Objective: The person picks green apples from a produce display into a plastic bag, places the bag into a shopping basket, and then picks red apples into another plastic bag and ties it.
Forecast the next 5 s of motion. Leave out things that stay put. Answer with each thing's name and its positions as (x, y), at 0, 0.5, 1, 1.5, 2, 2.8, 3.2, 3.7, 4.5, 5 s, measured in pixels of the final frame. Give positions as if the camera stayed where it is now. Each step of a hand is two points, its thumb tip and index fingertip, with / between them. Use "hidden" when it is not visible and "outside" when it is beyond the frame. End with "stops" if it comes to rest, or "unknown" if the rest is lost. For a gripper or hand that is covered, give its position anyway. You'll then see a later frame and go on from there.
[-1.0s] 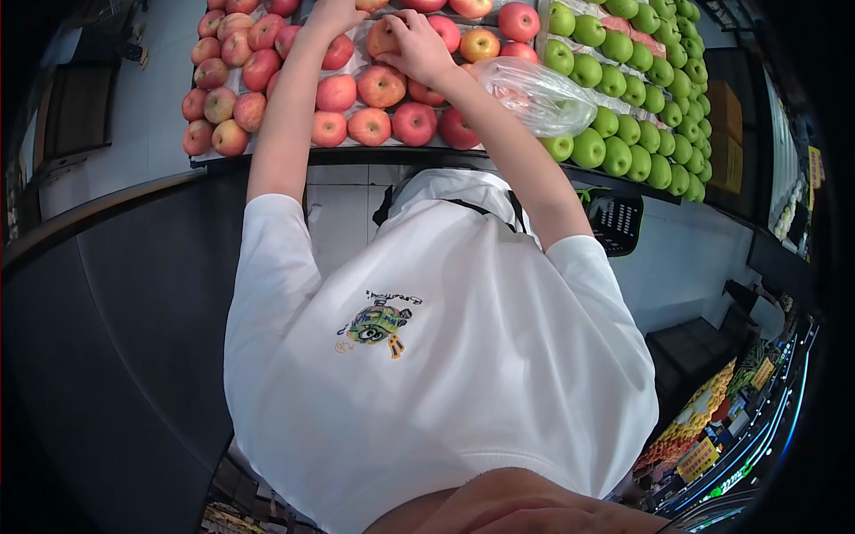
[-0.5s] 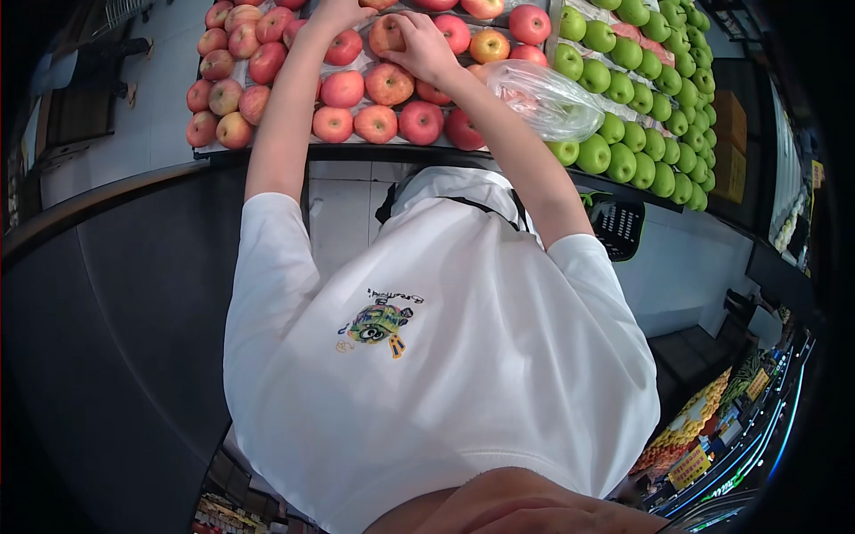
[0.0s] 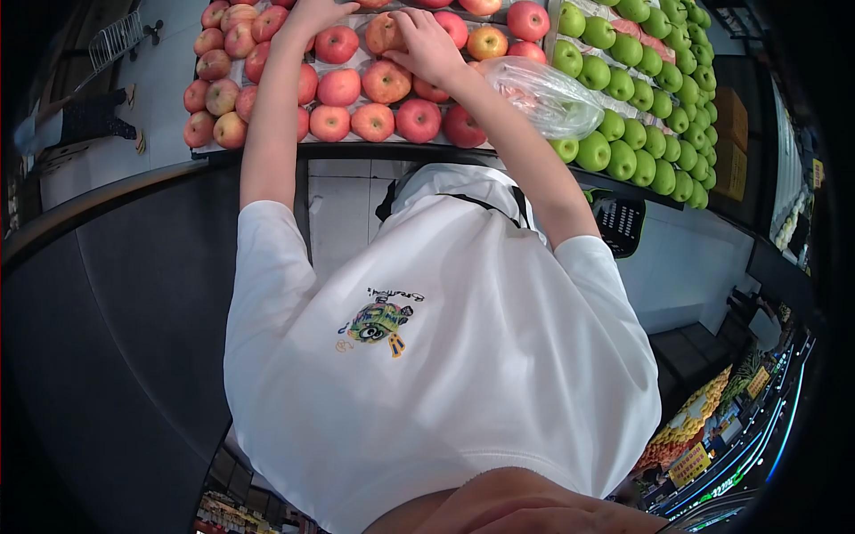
clear plastic bag: (544, 97) (544, 97) (544, 97) (544, 97) (544, 97) (544, 97) (544, 97) (576, 141) (601, 180) (605, 210)
left hand: outside (342, 58)/(350, 22) (342, 49)/(341, 10) (301, 103)/(290, 88) (347, 100)/(345, 68) (365, 102)/(354, 85) (471, 153)/(471, 138) (513, 146)/(512, 131) (574, 175)/(566, 151) (589, 185)/(568, 160)
right hand: (390, 54)/(393, 15) (437, 72)/(467, 27) (458, 83)/(477, 47) (604, 121)/(621, 110) (579, 120)/(593, 104) (551, 124)/(559, 109) (584, 129)/(615, 124) (617, 162)/(622, 159) (622, 197)/(637, 194) (627, 217)/(636, 209)

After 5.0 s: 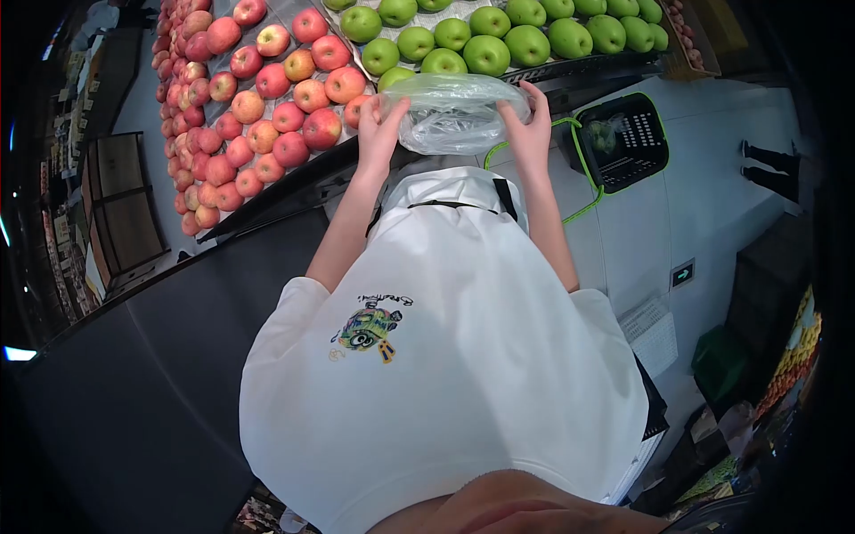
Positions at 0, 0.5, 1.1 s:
clear plastic bag: (452, 113) (369, 53) outside
left hand: (409, 104)/(389, 98) (337, 60)/(340, 50) (468, 113)/(468, 99)
right hand: (502, 103)/(520, 88) (518, 128)/(539, 106) (517, 192)/(521, 191)

